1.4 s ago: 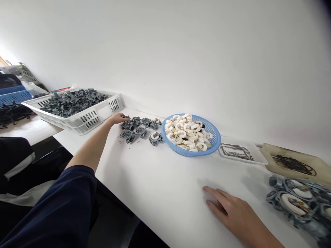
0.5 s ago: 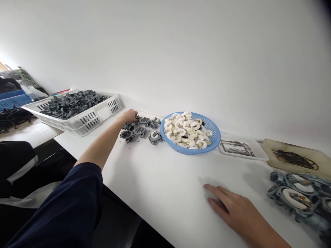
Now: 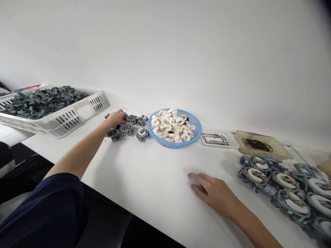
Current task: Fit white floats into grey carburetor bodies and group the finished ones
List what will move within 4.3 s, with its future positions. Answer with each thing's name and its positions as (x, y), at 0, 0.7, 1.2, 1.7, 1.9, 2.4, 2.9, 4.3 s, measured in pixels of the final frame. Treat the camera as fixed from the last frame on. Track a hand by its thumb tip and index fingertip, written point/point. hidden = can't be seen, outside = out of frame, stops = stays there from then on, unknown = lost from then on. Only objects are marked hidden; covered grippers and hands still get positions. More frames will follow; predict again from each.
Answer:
grey carburetor body with white float: (143, 134) (143, 134) (143, 134) (143, 134) (143, 134) (143, 134) (143, 132) (190, 181)
left hand: (125, 122)/(125, 119) (121, 121)/(123, 117) (123, 120)/(124, 113) (124, 120)/(124, 114) (125, 120)/(124, 113) (132, 124)/(132, 118) (147, 140)/(148, 128) (189, 186)/(197, 175)
right hand: (196, 183)/(189, 177) (196, 184)/(189, 177) (196, 184)/(189, 177) (196, 184)/(190, 177) (196, 184)/(190, 177) (196, 184)/(191, 179) (193, 188)/(191, 190) (200, 187)/(197, 178)

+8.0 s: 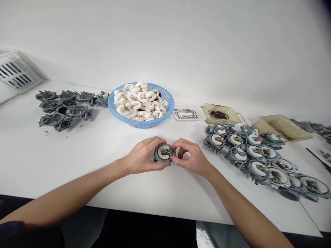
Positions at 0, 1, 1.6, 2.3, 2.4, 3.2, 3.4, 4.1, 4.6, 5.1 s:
left hand: (167, 163)/(167, 146) (168, 168)/(163, 149) stops

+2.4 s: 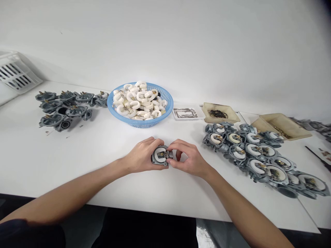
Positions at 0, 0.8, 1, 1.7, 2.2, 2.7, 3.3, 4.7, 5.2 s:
right hand: (169, 161)/(167, 152) (169, 160)/(167, 153) (169, 160)/(167, 153) (169, 160)/(167, 153) (169, 161)/(167, 153) (169, 160)/(167, 153) (176, 152)/(170, 144) (168, 162)/(167, 155) (168, 163)/(167, 153)

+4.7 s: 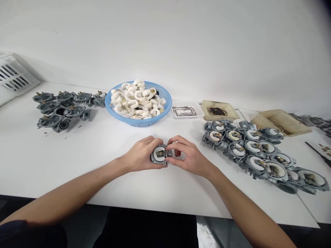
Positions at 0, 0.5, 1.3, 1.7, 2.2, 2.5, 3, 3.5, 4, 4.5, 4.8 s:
grey carburetor body with white float: (160, 154) (161, 155) (165, 149) (164, 148) (196, 151) (315, 127) (307, 155) (297, 154) stops
left hand: (166, 166)/(162, 148) (166, 165)/(163, 149) (166, 160)/(163, 143) (163, 157)/(163, 141) (162, 154)/(165, 141) (162, 156)/(166, 143) (162, 155)/(166, 144) (162, 156)/(166, 145) (162, 156)/(166, 147) (159, 156)/(161, 157) (159, 155)/(160, 158)
right hand: (167, 160)/(166, 153) (167, 162)/(166, 151) (162, 158)/(165, 140) (161, 158)/(164, 138) (193, 154)/(194, 139) (277, 130)/(287, 118) (290, 145)/(302, 151) (287, 147)/(303, 152) (217, 137)/(215, 129) (165, 156)/(161, 150) (167, 157)/(162, 150)

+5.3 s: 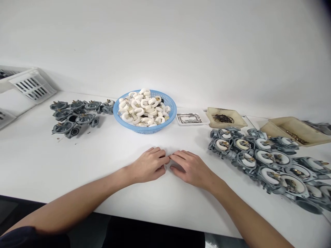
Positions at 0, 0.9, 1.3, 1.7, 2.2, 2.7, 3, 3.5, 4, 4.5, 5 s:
grey carburetor body: hidden hidden (43, 109) (43, 109) (43, 109) (43, 106) (44, 106) (33, 83) (185, 158) (198, 160) (186, 156)
left hand: (162, 165)/(165, 167) (162, 164)/(165, 166) (162, 164)/(165, 166) (162, 166)/(166, 167) (46, 81)/(37, 81) (62, 105)/(46, 107) (59, 111)/(45, 111) (55, 94)/(38, 85) (165, 158)/(177, 165) (182, 167)/(195, 177) (178, 159)/(180, 144)
right hand: (172, 165)/(170, 161) (172, 166)/(170, 162) (173, 166)/(170, 162) (173, 166)/(171, 163) (175, 166)/(170, 164) (174, 167)/(171, 164) (175, 168)/(171, 165) (175, 169)/(173, 168) (202, 158)/(187, 135) (203, 179)/(191, 153) (179, 168)/(186, 146)

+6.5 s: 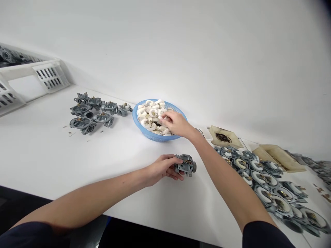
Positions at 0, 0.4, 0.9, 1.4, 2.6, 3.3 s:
white float: (162, 116) (199, 150) (206, 161) (199, 163) (192, 167) (191, 168)
right hand: (162, 120)/(162, 121) (200, 153)/(198, 150) (206, 164)/(203, 155) (198, 171)/(204, 167) (191, 173)/(193, 165) (190, 175)/(191, 165)

